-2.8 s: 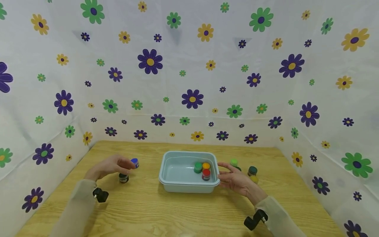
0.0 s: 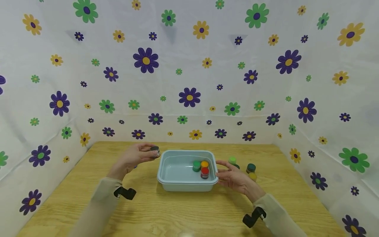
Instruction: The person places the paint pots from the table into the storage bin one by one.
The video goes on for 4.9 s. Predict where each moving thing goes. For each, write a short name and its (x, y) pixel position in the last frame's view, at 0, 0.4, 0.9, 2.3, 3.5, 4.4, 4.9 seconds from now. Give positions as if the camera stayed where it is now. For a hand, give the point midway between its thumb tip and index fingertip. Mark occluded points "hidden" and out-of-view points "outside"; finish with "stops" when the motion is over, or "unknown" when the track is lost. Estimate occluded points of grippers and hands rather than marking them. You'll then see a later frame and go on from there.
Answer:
black paint pot: (155, 152) (168, 152) (179, 158) (192, 172) (196, 172) stops
left hand: (158, 148) (172, 150) (183, 157) (194, 172) (195, 170) (193, 166) (190, 160)

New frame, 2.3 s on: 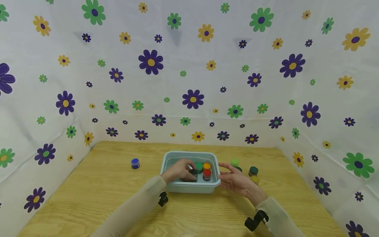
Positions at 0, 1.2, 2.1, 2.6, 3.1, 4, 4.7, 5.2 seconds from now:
left hand: (197, 173) (198, 171) (195, 167) (193, 161) (178, 154) (146, 153) (140, 155) (140, 160)

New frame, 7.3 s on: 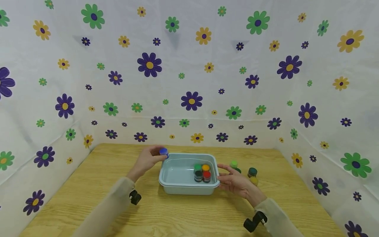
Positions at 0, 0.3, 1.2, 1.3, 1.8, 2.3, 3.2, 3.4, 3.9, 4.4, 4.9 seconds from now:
blue paint pot: (163, 153) (169, 154) (179, 158) (180, 159) (183, 162) (187, 168) stops
left hand: (168, 151) (173, 152) (183, 157) (184, 158) (187, 161) (190, 167) (190, 167) (191, 167) (189, 165) (187, 161) (184, 158)

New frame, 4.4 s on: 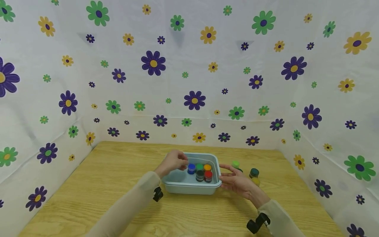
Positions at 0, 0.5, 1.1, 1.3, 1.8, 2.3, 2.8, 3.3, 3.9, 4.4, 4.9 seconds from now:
magenta paint pot: hidden hidden (233, 179) (233, 179) (232, 179) (229, 180) (228, 177) (228, 165) (215, 164) (201, 166) (196, 167)
left hand: (189, 161) (186, 157) (177, 159) (174, 161) (168, 163) stops
right hand: (220, 169) (221, 168) (230, 165) (231, 167) (230, 171) (226, 175) (224, 172) (224, 162) (211, 161) (198, 162) (193, 164)

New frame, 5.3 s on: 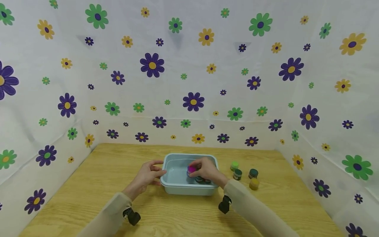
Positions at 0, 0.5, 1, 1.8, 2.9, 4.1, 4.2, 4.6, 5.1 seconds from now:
dark green paint pot: (237, 174) (237, 174) (237, 174) (237, 174) (237, 174) (237, 175) (236, 175) (235, 175) (229, 172)
right hand: (190, 169) (190, 173) (190, 173) (196, 163) (226, 163) (235, 173) (235, 173) (233, 173) (227, 170)

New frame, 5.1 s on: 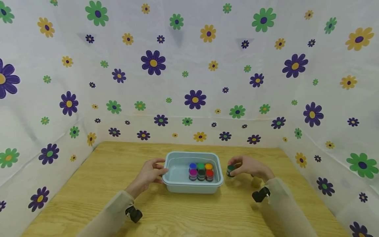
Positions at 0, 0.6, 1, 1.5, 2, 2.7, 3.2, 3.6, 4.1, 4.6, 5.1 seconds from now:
dark green paint pot: (231, 170) (223, 163) (212, 163) (200, 160) (191, 163) (185, 166) stops
right hand: (230, 168) (221, 161) (210, 162) (198, 158) (189, 161) (184, 164) (185, 165) (186, 166) (187, 163) (190, 158) (201, 152)

